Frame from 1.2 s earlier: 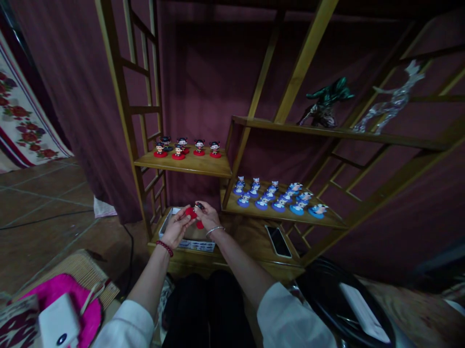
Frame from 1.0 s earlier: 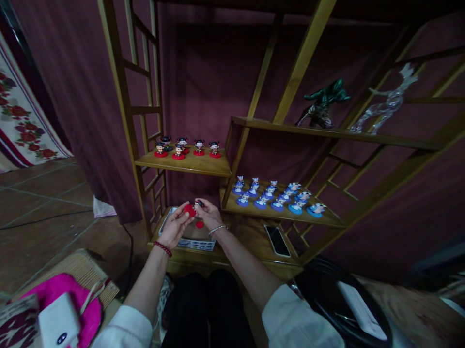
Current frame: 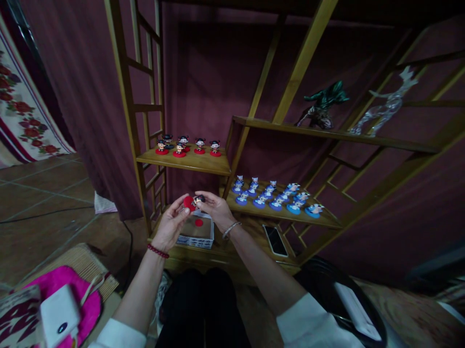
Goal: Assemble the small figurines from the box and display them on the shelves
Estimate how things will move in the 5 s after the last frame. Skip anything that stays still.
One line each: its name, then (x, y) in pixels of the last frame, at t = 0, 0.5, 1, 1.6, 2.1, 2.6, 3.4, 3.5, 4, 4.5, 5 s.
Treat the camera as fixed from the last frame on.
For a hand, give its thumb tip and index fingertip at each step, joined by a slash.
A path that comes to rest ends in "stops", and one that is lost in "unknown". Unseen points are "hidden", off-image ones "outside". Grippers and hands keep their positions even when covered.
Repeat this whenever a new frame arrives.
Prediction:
small black-haired figurine in red: (198, 200) (201, 200) (200, 200) (193, 198) (190, 192) (192, 186) (197, 162) (198, 159) (203, 152) stops
round red figurine base: (188, 203) (192, 202) (193, 204) (188, 204) (186, 200) (189, 194) (193, 168) (194, 165) (201, 158) stops
left hand: (189, 209)/(188, 195) (193, 208)/(192, 195) (194, 209)/(193, 197) (186, 208)/(186, 198) (185, 201)/(185, 195) (187, 196)/(187, 188) (190, 172)/(189, 169) (192, 169)/(190, 166) (189, 163)/(192, 160) (194, 164)/(197, 161) (191, 160)/(194, 159)
right hand: (197, 204)/(195, 193) (200, 204)/(197, 193) (198, 203)/(194, 194) (190, 201)/(187, 192) (189, 199)/(186, 181) (190, 190)/(187, 181) (191, 173)/(195, 153) (192, 169)/(197, 150) (196, 160)/(201, 145) stops

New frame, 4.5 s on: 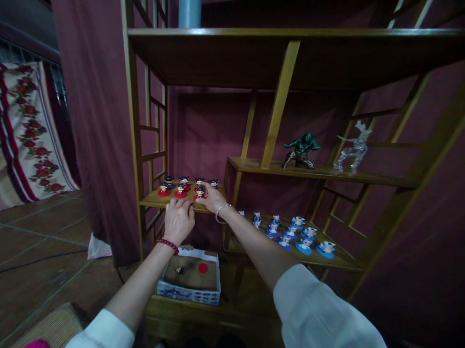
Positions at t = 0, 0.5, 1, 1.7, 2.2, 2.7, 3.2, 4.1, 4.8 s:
left hand: (193, 207)/(197, 203) (190, 203)/(193, 201) (180, 194)/(173, 179) (190, 194)/(175, 175) (190, 193)/(179, 177) (190, 191)/(179, 176) (187, 186)/(180, 179) (167, 169)/(169, 179) (163, 170)/(172, 182)

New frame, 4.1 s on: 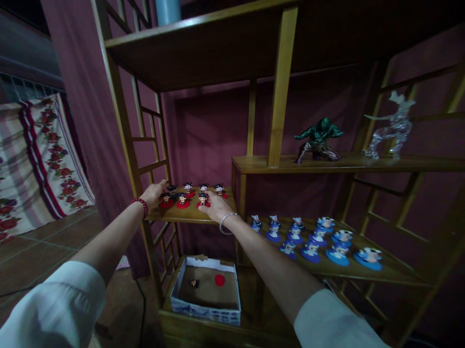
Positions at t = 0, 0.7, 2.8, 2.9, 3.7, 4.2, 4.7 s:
left hand: (166, 179)/(169, 190) (162, 181)/(173, 192) (190, 216)/(195, 208) (195, 218)/(200, 209) (200, 214)/(201, 211) (200, 216)/(200, 212) (198, 221)/(199, 212)
right hand: (199, 207)/(202, 193) (199, 207)/(202, 194) (200, 208)/(202, 193) (202, 207)/(202, 193) (209, 207)/(202, 199) (211, 205)/(205, 197) (218, 211)/(210, 201)

